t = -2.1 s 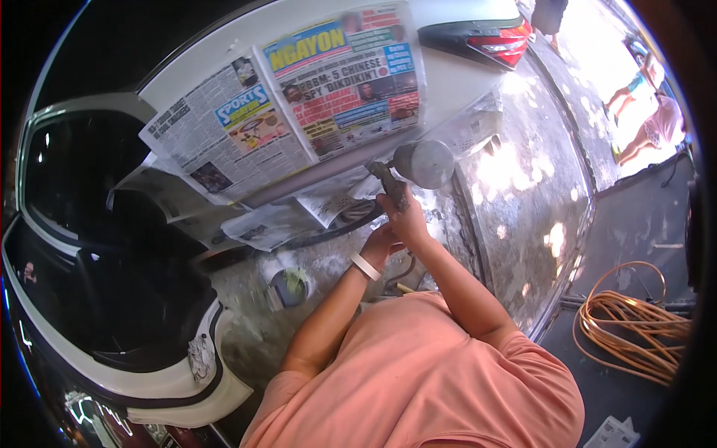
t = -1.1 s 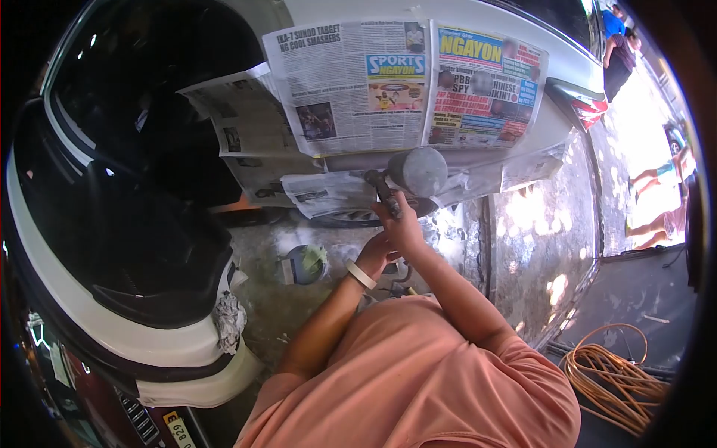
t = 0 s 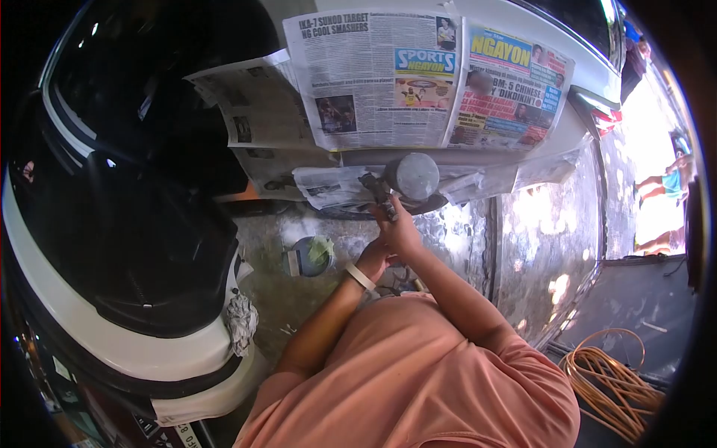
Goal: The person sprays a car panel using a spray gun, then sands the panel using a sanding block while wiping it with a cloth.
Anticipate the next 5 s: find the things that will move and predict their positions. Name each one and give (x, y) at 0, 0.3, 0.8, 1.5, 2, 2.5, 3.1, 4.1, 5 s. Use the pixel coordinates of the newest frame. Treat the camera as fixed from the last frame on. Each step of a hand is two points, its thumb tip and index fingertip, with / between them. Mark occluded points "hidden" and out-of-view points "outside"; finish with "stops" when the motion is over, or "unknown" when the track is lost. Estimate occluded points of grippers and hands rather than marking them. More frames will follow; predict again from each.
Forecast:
spray gun with grey paint cup: (394, 186) (405, 185) (458, 189) (514, 194) (537, 199) (519, 194) (439, 185) (488, 189) (548, 199)
dark air hose: (403, 278) (409, 277) (441, 278) (485, 277) (492, 273) (486, 277) (444, 274) (473, 277) (502, 276)
left hand: (397, 240)/(401, 228) (404, 239)/(411, 232) (443, 240)/(447, 237) (494, 240)/(494, 236) (506, 238)/(506, 236) (496, 240)/(497, 237) (441, 238)/(443, 230) (478, 238)/(478, 234) (517, 235)/(519, 235)
right hand: (373, 211)/(384, 197) (384, 209)/(395, 197) (434, 206)/(444, 203) (495, 205)/(501, 202) (518, 204)/(521, 201) (499, 206)/(505, 201) (420, 209)/(429, 197) (468, 207)/(474, 200) (529, 204)/(533, 201)

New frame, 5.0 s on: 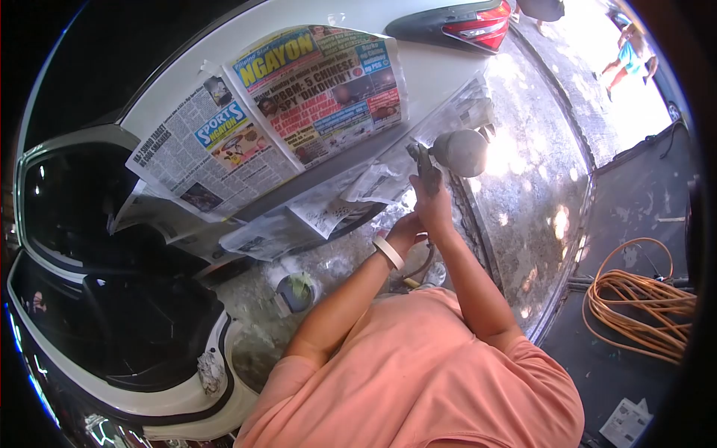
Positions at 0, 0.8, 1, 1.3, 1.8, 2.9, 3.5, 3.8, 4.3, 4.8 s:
spray gun with grey paint cup: (439, 161) (337, 194) (304, 207) (267, 224) (296, 213) (446, 160) (402, 180) (413, 181) (369, 224) (347, 365)
dark air hose: (426, 264) (378, 279) (350, 285) (322, 307) hidden (413, 261) (400, 276) (402, 276) (414, 303) (404, 365)
left hand: (425, 215)/(433, 212) (359, 245)/(365, 235) (329, 254)/(336, 245) (295, 262)/(303, 252) (321, 257)/(327, 245) (385, 256)/(390, 250) (375, 263)/(380, 257) (363, 275)/(367, 270) (393, 332)/(391, 326) (398, 391)/(392, 387)
right hand: (413, 180)/(424, 172) (321, 224)/(332, 211) (290, 239)/(300, 223) (258, 255)/(265, 236) (283, 244)/(294, 223) (416, 176)/(425, 175) (379, 203)/(388, 200) (388, 199)/(396, 195) (363, 258)/(359, 247) (373, 371)/(359, 364)

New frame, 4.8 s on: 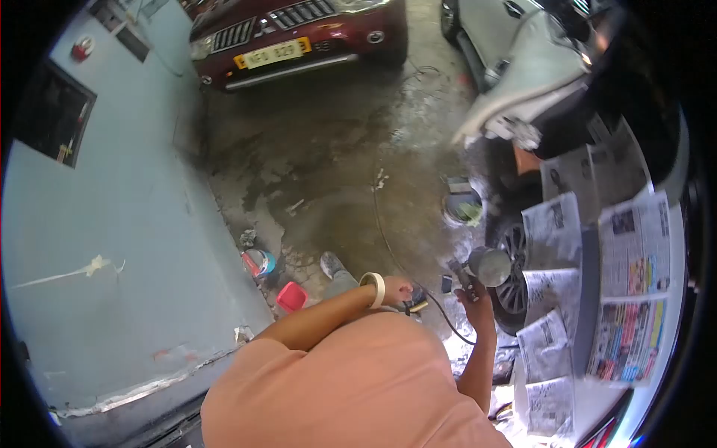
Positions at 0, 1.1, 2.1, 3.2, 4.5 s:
spray gun with grey paint cup: (475, 271) (218, 163) (201, 172) (235, 218) (234, 222)
dark air hose: (446, 319) (267, 105) (163, 90) hidden (219, 176)
left hand: (410, 297)/(411, 291) (225, 165)/(231, 166) (205, 168)/(209, 167) (235, 215)/(237, 214) (233, 178)/(236, 176)
right hand: (460, 291)/(467, 279) (251, 158)/(258, 157) (151, 92)/(149, 92) (218, 171)/(220, 172) (228, 152)/(235, 153)

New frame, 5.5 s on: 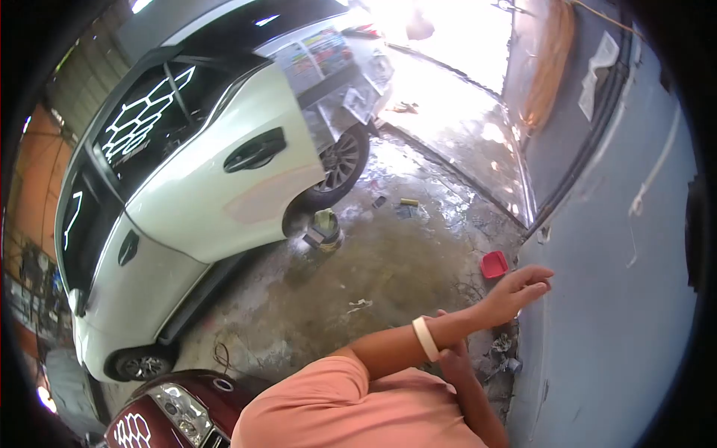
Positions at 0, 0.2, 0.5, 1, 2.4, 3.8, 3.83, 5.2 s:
white rear car door: (224, 174) (224, 174) (224, 174) (219, 169) (226, 148) hidden hidden hidden
left hand: (542, 288)/(548, 284) (397, 223)/(401, 226) (260, 162)/(256, 161) (259, 151)/(252, 146) (256, 108)/(253, 105) (476, 155)/(487, 151) (487, 167)/(498, 165) (387, 273)/(388, 277)
right hand: (440, 352)/(444, 314) (410, 325)/(412, 304) (451, 331)/(461, 324) (460, 313)/(464, 317) (407, 257)/(408, 260) (468, 160)/(467, 154) (480, 168)/(478, 161) (323, 370)/(321, 368)

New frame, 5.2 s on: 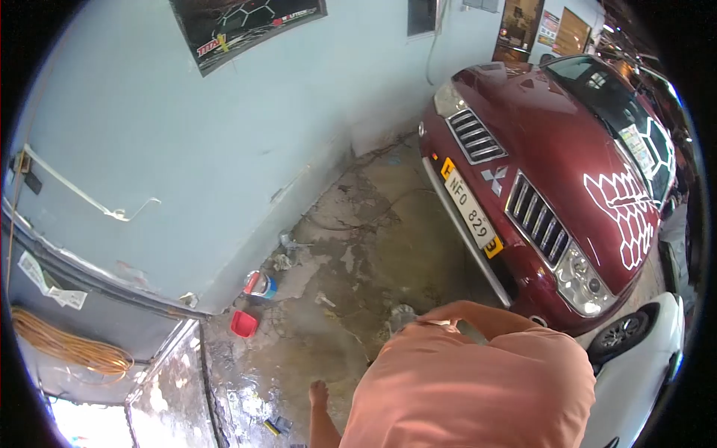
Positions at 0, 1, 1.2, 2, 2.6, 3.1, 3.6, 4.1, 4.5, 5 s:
left hand: (323, 382)/(325, 379) (426, 380)/(425, 382) (440, 384)/(442, 386) (428, 383)/(429, 384) (435, 399)/(440, 403) (437, 435)/(437, 433) (444, 438)/(448, 432) outside outside outside
right hand: (421, 321)/(425, 325) (447, 279)/(442, 274) (445, 279)/(442, 275) (444, 279)/(440, 272) (437, 291)/(432, 282) (414, 361)/(413, 357) (387, 412)/(384, 414) outside outside outside

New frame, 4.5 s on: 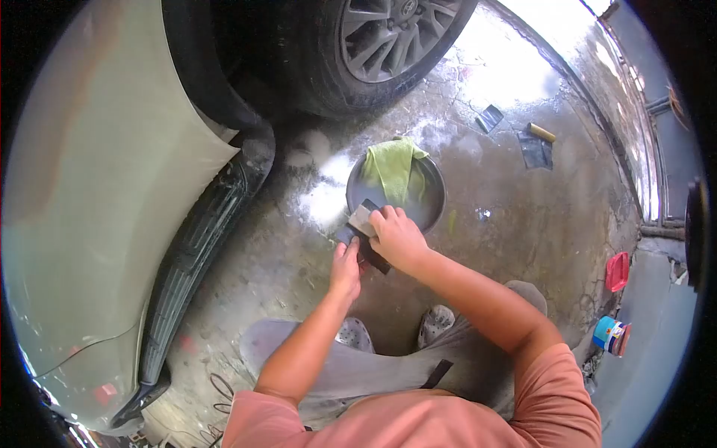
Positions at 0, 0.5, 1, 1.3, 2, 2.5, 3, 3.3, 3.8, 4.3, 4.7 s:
grey sanding block: (365, 221) (388, 212) (423, 229) (432, 228) (421, 182) (379, 209) (370, 223) (365, 206) (409, 169) (447, 198) hidden
dark sandpaper sheet: (364, 249) (349, 206) (397, 202) (401, 198) (366, 205) (374, 192) (382, 203) (356, 226) (414, 170) (466, 186) hidden
light green cloth: (393, 167) (393, 167) (393, 167) (393, 167) (393, 167) (393, 167) (393, 167) (393, 167) (387, 159) (397, 189) (495, 291)
left hand: (355, 240)/(358, 240) (342, 220)/(346, 225) (386, 245)/(391, 220) (332, 223)/(337, 191) (333, 203)/(344, 195) (353, 214)/(359, 201) (346, 216)/(346, 199) (353, 217)/(349, 203) (398, 192)/(386, 173) (391, 178)/(394, 182) (555, 302)/(508, 264)
right hand: (377, 241)/(378, 222) (391, 210)/(388, 195) (423, 193)/(404, 191) (427, 183)/(408, 179) (415, 194)/(424, 168) (375, 234)/(384, 196) (384, 208)/(400, 170) (371, 233)/(379, 203) (420, 195)/(432, 167) (474, 186)/(468, 179) (483, 284)/(472, 266)

